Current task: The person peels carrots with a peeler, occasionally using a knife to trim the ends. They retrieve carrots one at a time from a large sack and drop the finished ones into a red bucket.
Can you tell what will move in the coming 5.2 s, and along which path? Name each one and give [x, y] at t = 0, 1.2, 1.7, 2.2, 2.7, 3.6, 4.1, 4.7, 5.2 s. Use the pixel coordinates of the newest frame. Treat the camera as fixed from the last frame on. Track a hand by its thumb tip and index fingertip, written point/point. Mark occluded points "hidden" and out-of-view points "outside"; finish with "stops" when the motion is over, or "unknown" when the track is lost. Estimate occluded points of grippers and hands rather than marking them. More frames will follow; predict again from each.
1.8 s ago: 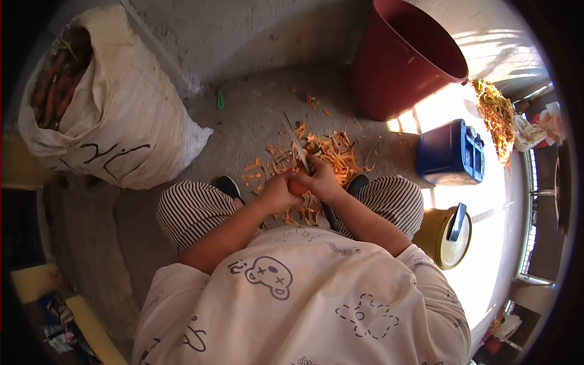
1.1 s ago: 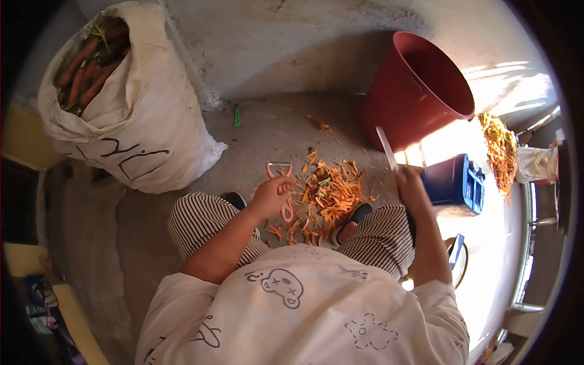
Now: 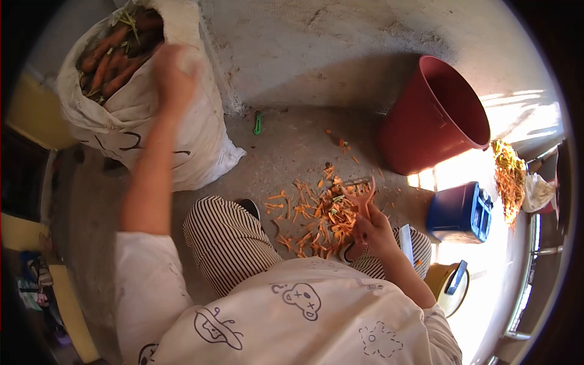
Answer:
pink Y-shaped peeler: [362, 201] [369, 178] [395, 168] [340, 203] [347, 201] [382, 170] [368, 177] [383, 175] [394, 179]
thick carrot with green stem: hidden [325, 202] [326, 206] [323, 218] [323, 214] [319, 212] stops
left hand: [196, 61]/[187, 46] [325, 187]/[338, 197] [320, 197]/[332, 206] [324, 201]/[334, 211] [321, 198]/[334, 209] [313, 202]/[326, 208] stops
right hand: [359, 216]/[355, 213] [384, 169]/[373, 168] [396, 162]/[393, 162] [352, 190]/[345, 191] [358, 188]/[352, 188] [384, 166]/[383, 168] [369, 175]/[366, 175] [384, 173]/[381, 170] [393, 170]/[391, 170]

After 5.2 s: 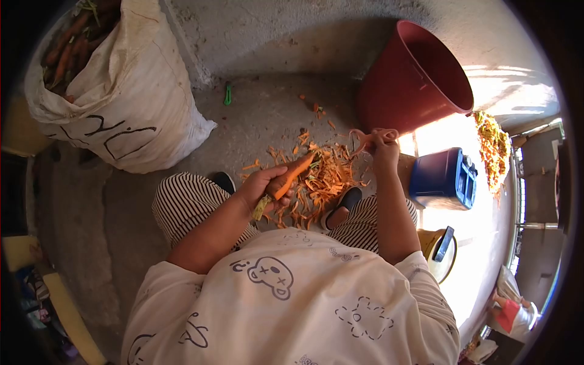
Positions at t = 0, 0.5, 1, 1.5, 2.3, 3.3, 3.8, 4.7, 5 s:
pink Y-shaped peeler: [372, 139] [368, 138] [368, 139] [366, 138] [312, 167] [320, 163] [357, 142] [341, 150] [346, 149]
thick carrot with green stem: [289, 177] [289, 179] [290, 178] [289, 181] [288, 188] [287, 183] [286, 182] [287, 187] [286, 189]
left hand: [283, 166]/[296, 172] [283, 164]/[297, 171] [283, 166]/[297, 172] [284, 168]/[298, 171] [291, 167]/[306, 172] [289, 166]/[302, 171] [287, 169]/[298, 170] [290, 175]/[303, 178] [288, 176]/[305, 184]
right hand: [371, 129]/[369, 129] [361, 130]/[360, 128] [369, 129]/[366, 130] [365, 130]/[363, 129] [325, 153]/[320, 152] [326, 154]/[321, 153] [355, 136]/[352, 137] [356, 137]/[351, 135] [359, 140]/[352, 137]

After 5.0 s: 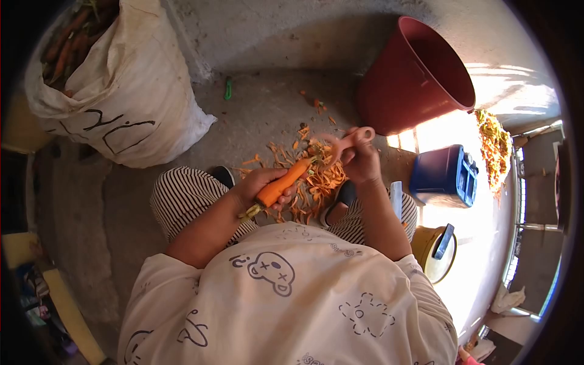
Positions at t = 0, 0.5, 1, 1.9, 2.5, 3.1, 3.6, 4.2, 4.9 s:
pink Y-shaped peeler: [346, 142] [344, 141] [354, 140] [301, 176] [292, 191] [293, 169] hidden hidden [287, 155]
large black-handled knife: [396, 202] [396, 202] [396, 202] [388, 203] [327, 159] [333, 176] [305, 158] [320, 161] [325, 150]
thick carrot with green stem: [284, 182] [288, 182] [289, 176] [306, 180] [296, 184] [285, 157] [288, 165] [289, 155] [303, 163]
left hand: [286, 169]/[303, 177] [294, 186]/[296, 173] [296, 180]/[295, 172] [308, 176]/[313, 174] [302, 183]/[313, 175] [290, 141]/[296, 154] [298, 135]/[302, 143] [289, 140]/[297, 151] [306, 182]/[300, 170]
right hand: [359, 133]/[351, 131] [348, 134]/[345, 134] [354, 137]/[353, 136] [382, 210]/[380, 208] [320, 180]/[320, 168] [324, 161]/[324, 173] [298, 178]/[316, 160] [304, 165]/[315, 155] [308, 168]/[312, 156]

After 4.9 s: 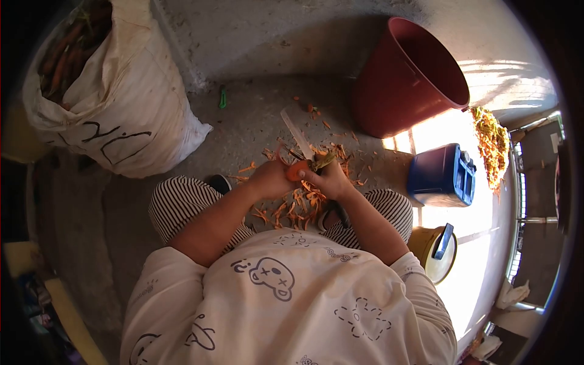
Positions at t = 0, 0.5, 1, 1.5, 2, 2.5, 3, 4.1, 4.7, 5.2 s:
pink Y-shaped peeler: [279, 162] [272, 158] [274, 142] [225, 129] [253, 104] [330, 171] [327, 177] [329, 188] [333, 187] [322, 169]
large black-handled knife: [309, 157] [301, 159] [362, 159] [394, 171] [391, 212] stops
thick carrot with green stem: [296, 170] [292, 166] [335, 123] hidden hidden hidden hidden hidden hidden hidden
slender carrot: hidden hidden hidden hidden hidden hidden hidden hidden [63, 49] [241, 152]
left hand: [299, 188]/[293, 176] [292, 178]/[283, 171] [302, 152]/[294, 149] [239, 133]/[222, 113] [253, 121]/[245, 102] [114, 26]/[106, 24] [85, 55]/[85, 44] [85, 50]/[77, 43] [58, 45]/[52, 54] [236, 138]/[244, 143]
right hand: [299, 174]/[304, 162] [300, 160]/[303, 174] [363, 115]/[352, 116] [382, 182]/[398, 177] [361, 206]/[383, 182] [330, 162]/[320, 163] [327, 162]/[318, 165] [331, 170]/[322, 176] [335, 168]/[324, 174] [319, 176]/[315, 173]

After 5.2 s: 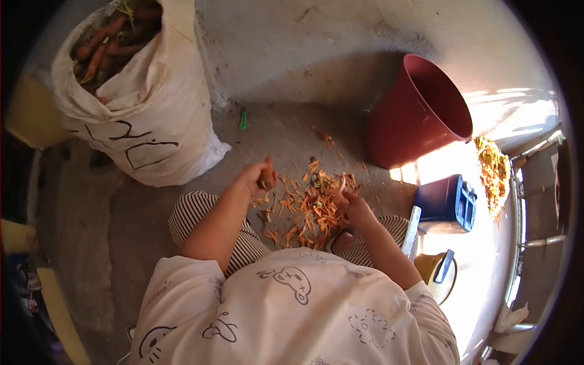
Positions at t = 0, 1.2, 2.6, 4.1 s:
pink Y-shaped peeler: [342, 194] [345, 172] [380, 169] [318, 194]
slender carrot: [267, 173] [310, 193] [306, 192] [303, 206]
left hand: [264, 160]/[271, 165] [308, 176]/[321, 184] [299, 180]/[309, 188] [305, 186]/[314, 193]
right hand: [339, 201]/[335, 198] [363, 156]/[361, 155] [386, 164]/[392, 163] [334, 182]/[339, 175]

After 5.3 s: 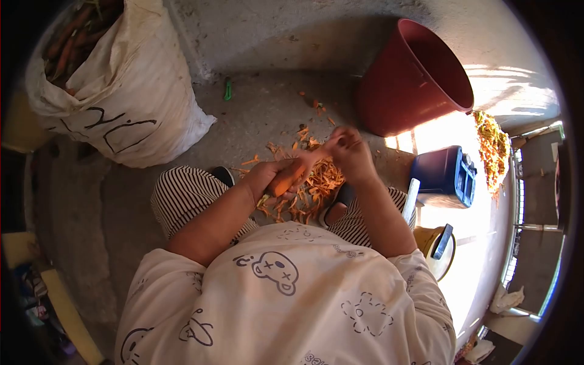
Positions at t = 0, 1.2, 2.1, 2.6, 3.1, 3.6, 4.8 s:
pink Y-shaped peeler: [317, 155] [335, 144] [308, 166] [298, 175] [328, 153] [325, 156] [273, 136]
slender carrot: [287, 178] [290, 176] [287, 184] [293, 173] [290, 178] [339, 144] [341, 131]
left hand: [288, 158]/[301, 167] [288, 164]/[302, 166] [294, 164]/[305, 173] [291, 165]/[298, 176] [292, 162]/[301, 170] [291, 162]/[303, 166] [281, 135]/[281, 137]
right hand: [327, 145]/[331, 137] [343, 138]/[349, 131] [319, 153]/[326, 143] [313, 162]/[318, 151] [335, 146]/[342, 137] [337, 142]/[343, 136] [340, 144]/[341, 143]

